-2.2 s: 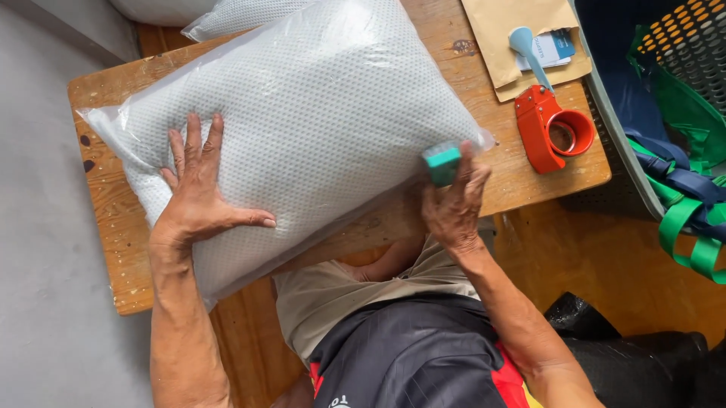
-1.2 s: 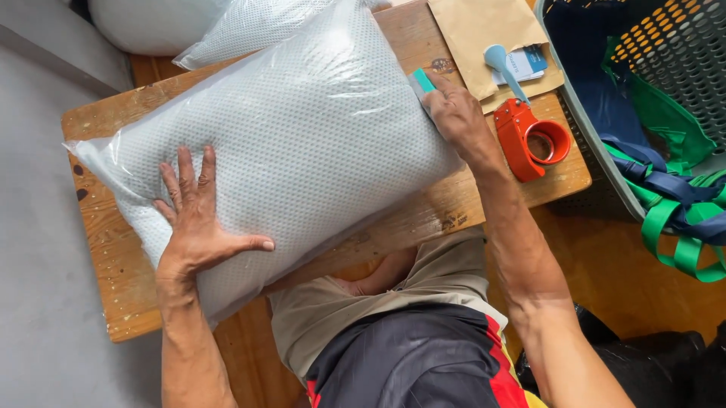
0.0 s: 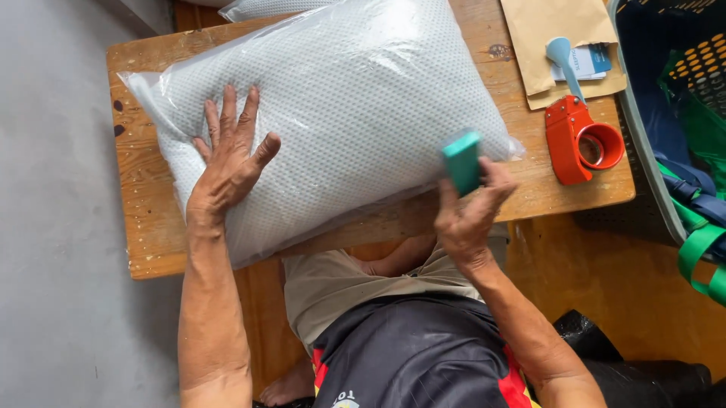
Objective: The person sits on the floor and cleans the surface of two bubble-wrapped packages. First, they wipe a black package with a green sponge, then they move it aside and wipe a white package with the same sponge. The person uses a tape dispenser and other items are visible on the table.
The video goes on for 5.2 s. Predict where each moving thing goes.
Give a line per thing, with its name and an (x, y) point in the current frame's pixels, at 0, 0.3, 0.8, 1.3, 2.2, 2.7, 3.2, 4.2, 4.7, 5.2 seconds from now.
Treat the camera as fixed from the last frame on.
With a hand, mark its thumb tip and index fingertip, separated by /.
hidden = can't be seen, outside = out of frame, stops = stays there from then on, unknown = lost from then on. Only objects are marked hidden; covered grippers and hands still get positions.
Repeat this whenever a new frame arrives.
white pillow in clear plastic wrap: (323, 119) (324, 120) (320, 128) (312, 133) (319, 137) (310, 134) (282, 175) (299, 152) (301, 148) (297, 153)
green sponge: (463, 162) (335, 218) (357, 138) (338, 26) outside (479, 63) (456, 215) (350, 196) (385, 136) (514, 54)
left hand: (283, 134)/(256, 89) (282, 130)/(257, 88) (272, 146)/(253, 97) (313, 181)/(261, 118) (315, 189)/(250, 130) (325, 200)/(262, 173) (186, 189)/(140, 204) (298, 174)/(238, 130) (303, 178)/(248, 121) (305, 194)/(251, 132)
right hand: (442, 181)/(485, 159) (346, 232)/(350, 215) (375, 167)/(361, 137) (340, 42)/(349, 17) (471, 18)/outside (484, 89)/(490, 54) (462, 246)/(464, 201) (361, 203)/(344, 205) (391, 167)/(392, 128) (497, 75)/(517, 33)

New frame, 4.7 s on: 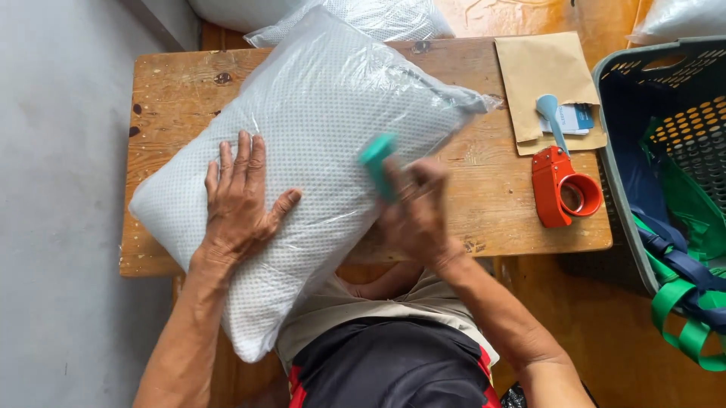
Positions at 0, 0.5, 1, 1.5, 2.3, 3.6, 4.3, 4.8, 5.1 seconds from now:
white pillow in clear plastic wrap: (304, 168) (300, 172) (296, 173) (297, 174) (308, 170) (309, 172) (300, 159) (302, 184) (302, 176)
green sponge: (381, 164) (503, 104) (387, 116) (483, 102) (338, 264) (490, 206) (490, 198) (492, 202) (499, 185)
left hand: (303, 195)/(259, 139) (302, 210)/(260, 149) (335, 258)/(251, 168) (341, 268)/(264, 179) (322, 254)/(253, 158) (321, 262)/(262, 157) (330, 258)/(266, 161) (328, 254)/(262, 164) (324, 229)/(264, 164)
right hand: (384, 193)/(388, 158) (487, 120)/(505, 86) (384, 150)/(371, 116) (474, 126)/(477, 94) (353, 259)/(353, 238) (485, 221)/(509, 198) (487, 213)/(510, 190) (484, 214)/(508, 194) (489, 200)/(506, 175)

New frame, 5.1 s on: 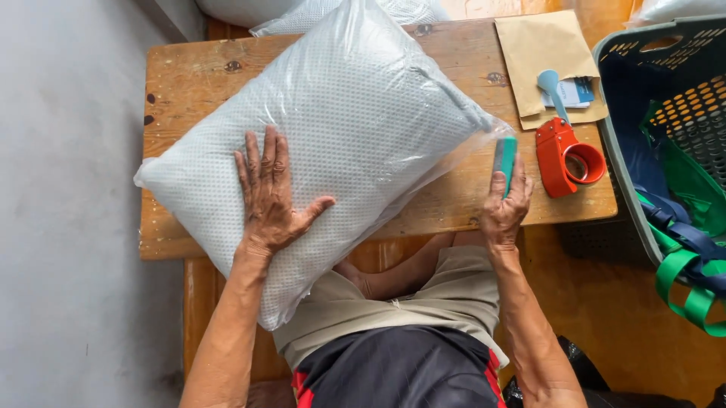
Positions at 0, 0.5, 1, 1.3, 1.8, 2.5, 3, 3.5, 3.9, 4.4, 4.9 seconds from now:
green sponge: (505, 161) (372, 82) (440, 84) (443, 81) (440, 83) (302, 152) (425, 71) (443, 78) (445, 80) (452, 76) (321, 111)
left hand: (338, 202)/(282, 137) (343, 214)/(268, 149) (356, 216)/(290, 148) (354, 209)/(290, 138) (352, 207)/(290, 134) (360, 213)/(276, 160) (360, 218)/(279, 153) (361, 213)/(287, 141) (363, 213)/(290, 141) (336, 180)/(278, 123) (348, 182)/(261, 122)
right hand: (495, 176)/(512, 152) (381, 112)/(368, 82) (443, 92)/(445, 80) (447, 90)/(449, 76) (448, 93)/(447, 81) (327, 163)/(307, 138) (429, 80)/(429, 93) (448, 85)/(449, 77) (450, 87)/(452, 78) (457, 83)/(470, 68) (345, 122)/(327, 100)

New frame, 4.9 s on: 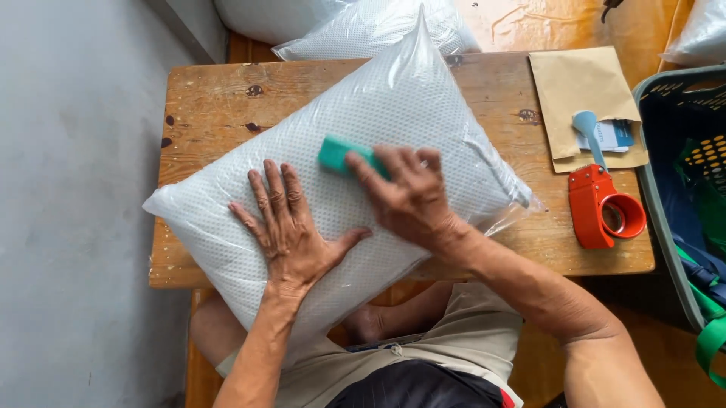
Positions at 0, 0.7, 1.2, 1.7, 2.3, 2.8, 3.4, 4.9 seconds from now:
white pillow in clear plastic wrap: (343, 184) (341, 189) (337, 201) (339, 209) (343, 209) (343, 206) (347, 206) (353, 203)
green sponge: (348, 158) (317, 176) (314, 162) (333, 84) (413, 48) (377, 88) (440, 51) (481, 19)
left hand: (371, 228)/(283, 166) (376, 239)/(289, 188) (385, 249)/(296, 198) (388, 257)/(305, 205) (390, 254)/(302, 198) (391, 255)/(299, 201) (389, 249)/(297, 197) (384, 247)/(309, 184)
right hand: (373, 169)/(355, 147) (348, 184)/(326, 161) (349, 168)/(328, 141) (354, 121)/(332, 83) (437, 64)/(418, 49) (398, 109)/(376, 86) (449, 62)/(445, 47) (480, 33)/outside

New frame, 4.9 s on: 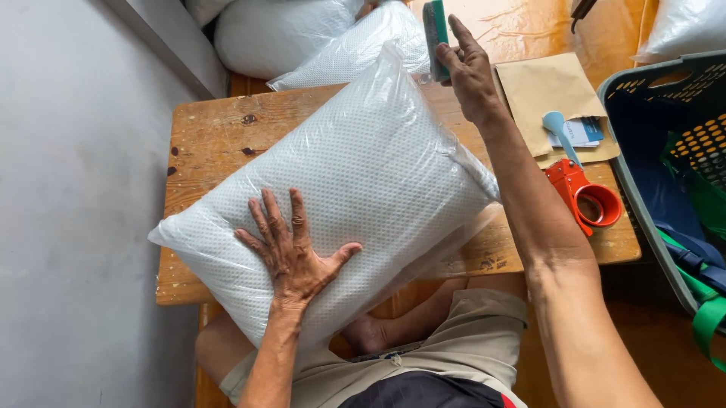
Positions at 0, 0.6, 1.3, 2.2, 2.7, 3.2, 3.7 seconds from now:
white pillow in clear plastic wrap: (331, 206) (325, 209) (321, 206) (317, 211) (320, 218) (320, 218) (320, 205)
green sponge: (436, 40) (481, 177) (433, 180) (366, 230) (364, 229) (391, 180) (449, 129)
left hand: (364, 246)/(289, 191) (360, 236)/(292, 183) (353, 227)/(286, 176) (343, 226)/(286, 176) (341, 223)/(283, 176) (350, 231)/(286, 179) (358, 231)/(289, 178)
right hand: (435, 51)/(446, 19) (485, 179)/(477, 173) (432, 205)/(450, 180) (374, 251)/(377, 223) (374, 251)/(376, 226) (396, 201)/(397, 173) (452, 142)/(456, 134)

